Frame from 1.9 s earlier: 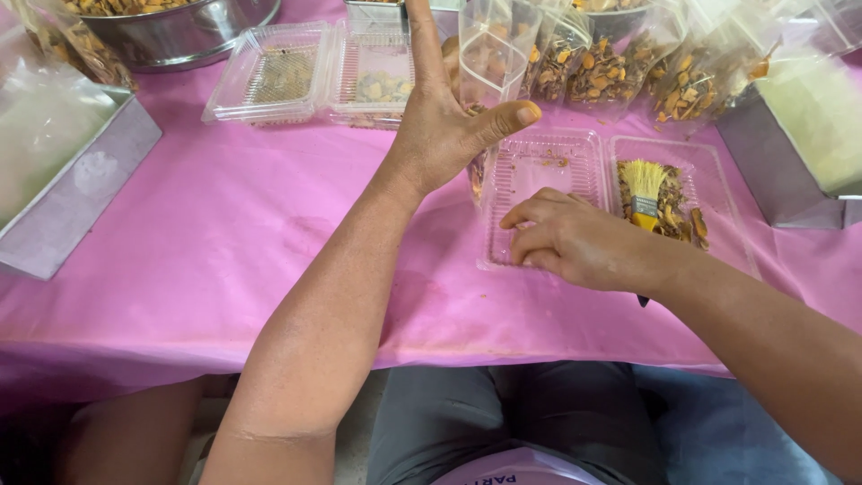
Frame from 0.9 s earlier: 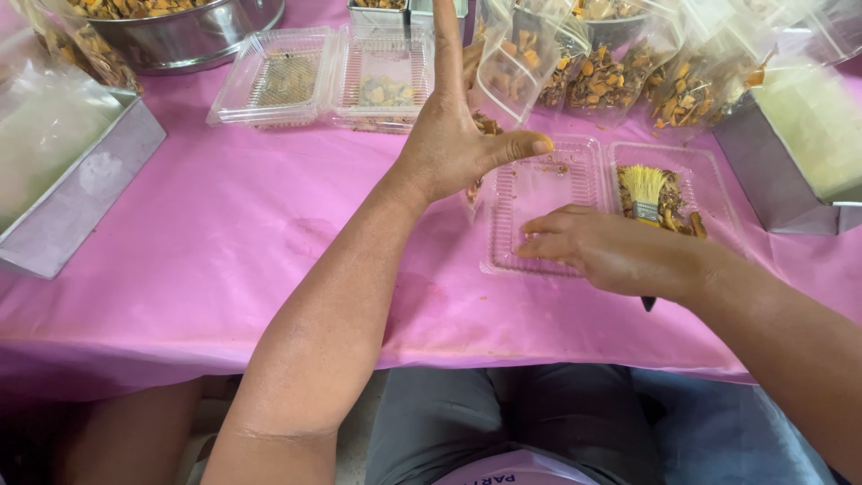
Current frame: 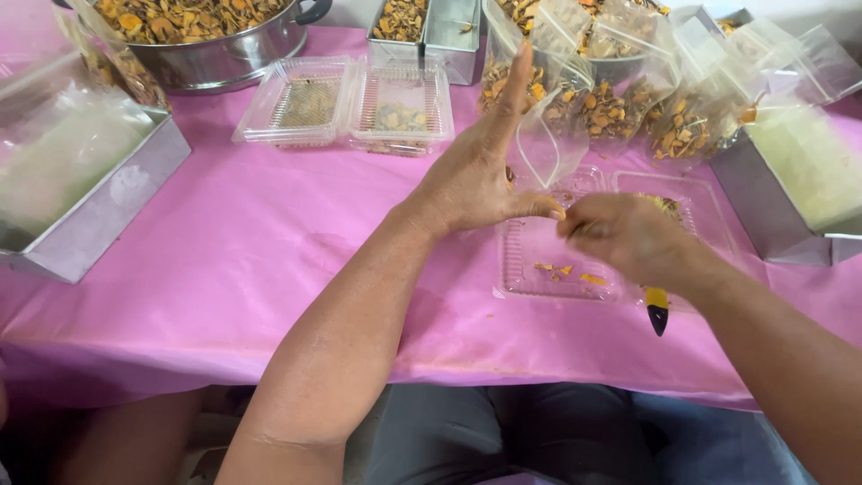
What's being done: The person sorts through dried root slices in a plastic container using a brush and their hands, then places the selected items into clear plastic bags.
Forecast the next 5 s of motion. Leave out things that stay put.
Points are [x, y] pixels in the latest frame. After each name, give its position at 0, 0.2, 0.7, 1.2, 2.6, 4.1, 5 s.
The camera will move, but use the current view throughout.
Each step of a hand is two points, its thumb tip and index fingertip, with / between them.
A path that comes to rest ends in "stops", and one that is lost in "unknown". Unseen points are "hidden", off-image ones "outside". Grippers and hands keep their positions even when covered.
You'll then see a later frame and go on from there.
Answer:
clear zip bag of root slices: [541, 156] [547, 159] [536, 162] [519, 155] [521, 156] [525, 155] [510, 148]
pinch of dried root slices: [579, 230] [606, 130] hidden hidden hidden hidden hidden
left hand: [568, 218]/[520, 57] [573, 222]/[525, 58] [573, 214]/[512, 49] [567, 191]/[479, 37] [570, 193]/[484, 40] [569, 200]/[485, 48] [555, 184]/[464, 42]
right hand: [573, 243]/[561, 239] [604, 139]/[613, 116] [575, 117]/[544, 110] [598, 272]/[596, 279] [564, 263]/[544, 271] [628, 81]/[600, 56] [566, 268]/[556, 274]

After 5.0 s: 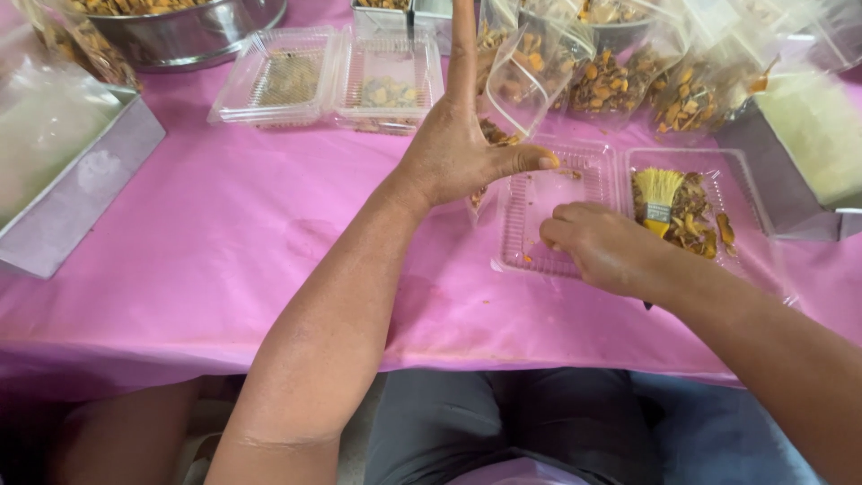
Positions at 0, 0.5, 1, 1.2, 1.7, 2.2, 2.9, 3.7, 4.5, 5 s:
clear zip bag of root slices: [509, 119] [526, 130] [515, 123] [509, 134] [503, 140] [506, 132] [525, 113] [571, 118] [560, 126] [557, 112]
left hand: [558, 158]/outside [570, 184]/[486, 17] [561, 161]/[497, 30] [554, 162]/[508, 66] [564, 159]/[470, 153] [568, 155]/[513, 105] [544, 139]/outside [540, 99]/[530, 31] [534, 81]/[550, 84] [531, 71]/[535, 62]
right hand: [567, 246]/[556, 252] [574, 79]/[555, 73] [621, 117]/[614, 119] [599, 240]/[599, 255] [552, 246]/[545, 252] [540, 254]/[557, 270] [561, 13]/[539, 18] [637, 51]/[613, 58] [647, 58]/outside [572, 107]/[564, 68]

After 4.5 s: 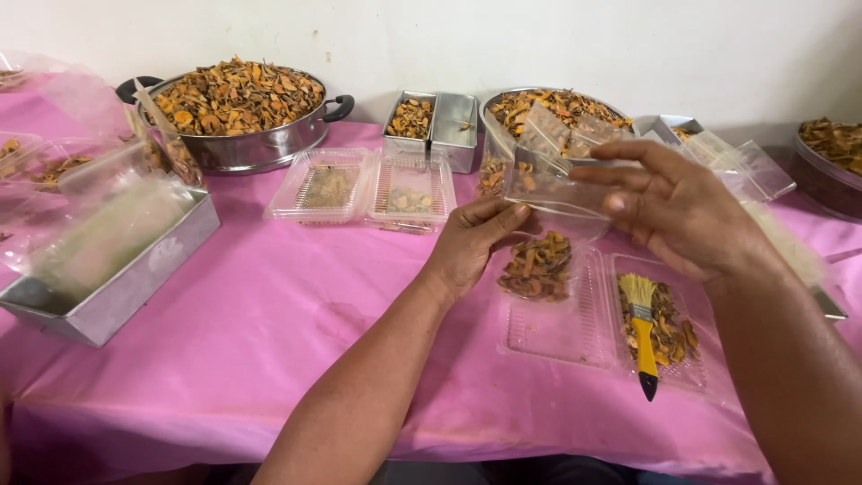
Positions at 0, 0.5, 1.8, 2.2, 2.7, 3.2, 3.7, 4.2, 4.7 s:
clear zip bag of root slices: [545, 245] [543, 234] [535, 259] [530, 263] [541, 270] [547, 274] [547, 260] [552, 268] [553, 260]
left hand: [524, 213]/[536, 214] [522, 204]/[525, 197] [533, 220]/[532, 205] [538, 229]/[536, 217] [545, 227]/[546, 214] [544, 233]/[542, 219] [533, 224]/[536, 211] [537, 228]/[545, 216] [531, 222]/[531, 217]
right hand: [602, 207]/[588, 164] [554, 232]/[547, 203] [536, 224]/[533, 213] [533, 222]/[539, 211] [532, 229]/[539, 220] [530, 228]/[536, 218] [570, 233]/[567, 223] [581, 236]/[569, 218] [608, 235]/[586, 225]

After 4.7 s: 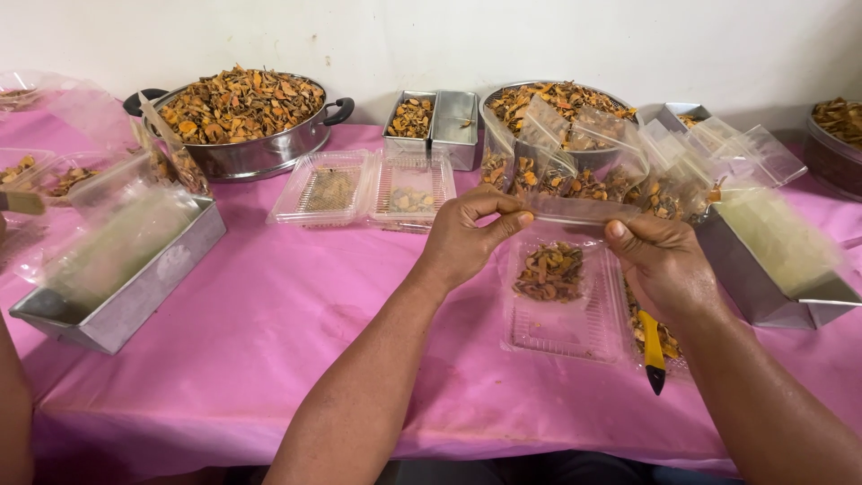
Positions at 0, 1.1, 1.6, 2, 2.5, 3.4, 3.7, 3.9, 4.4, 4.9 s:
clear zip bag of root slices: [554, 256] [553, 251] [549, 252] [550, 257] [539, 237] [520, 173] [522, 187] [521, 190] [542, 164] [524, 189]
left hand: [529, 218]/[529, 213] [521, 202]/[519, 197] [531, 212]/[530, 204] [544, 224]/[544, 212] [508, 188]/[541, 188] [507, 191]/[510, 175] [506, 193]/[514, 183] [510, 191]/[519, 178] [523, 197]/[491, 168] [515, 180]/[533, 192]
right hand: [608, 228]/[585, 219] [609, 201]/[582, 194] [570, 222]/[569, 210] [548, 224]/[547, 208] [598, 196]/[569, 184] [554, 235]/[569, 186] [555, 244]/[550, 226] [570, 236]/[550, 217] [586, 205]/[577, 162] [555, 220]/[543, 209]

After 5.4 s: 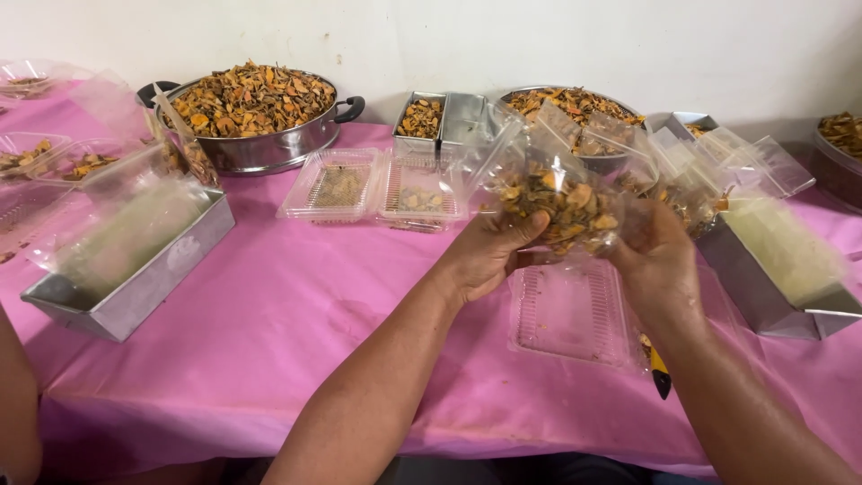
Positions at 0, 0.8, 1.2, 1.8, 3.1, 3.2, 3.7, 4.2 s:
clear zip bag of root slices: [550, 197] [557, 196] [557, 234] [544, 247] [560, 261] [574, 259] [627, 177] [650, 187]
left hand: [548, 216]/[560, 207] [576, 231]/[583, 221] [597, 314]/[572, 250] [586, 337]/[592, 238] [559, 333]/[598, 274] [559, 327]/[596, 292] [560, 296]/[574, 276] [565, 362]/[582, 342]
right hand: [599, 238]/[616, 210] [615, 228]/[609, 228] [607, 243]/[608, 251] [599, 271]/[591, 271] [585, 258]/[590, 222] [601, 233]/[595, 227] [656, 159]/[657, 151] [678, 167]/[680, 162]

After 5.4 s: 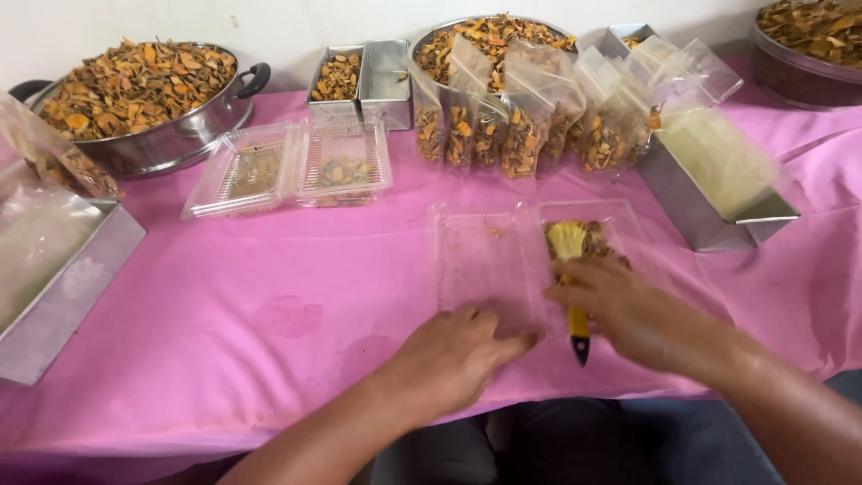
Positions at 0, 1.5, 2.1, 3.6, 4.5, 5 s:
yellow-handled brush: [574, 288] [619, 193] [603, 201] [664, 197] [645, 201] [672, 202]
open clear clamshell container: [533, 273] [534, 275] [523, 281] [552, 280] stops
left hand: [497, 358]/[539, 338] [533, 384]/[550, 325] [498, 375]/[553, 336] [496, 360]/[542, 336] stops
right hand: [620, 314]/[544, 296] [578, 207]/[561, 198] [568, 210]/[554, 215] [583, 193]/[570, 195] [564, 203]/[555, 194] [564, 206]/[572, 205]

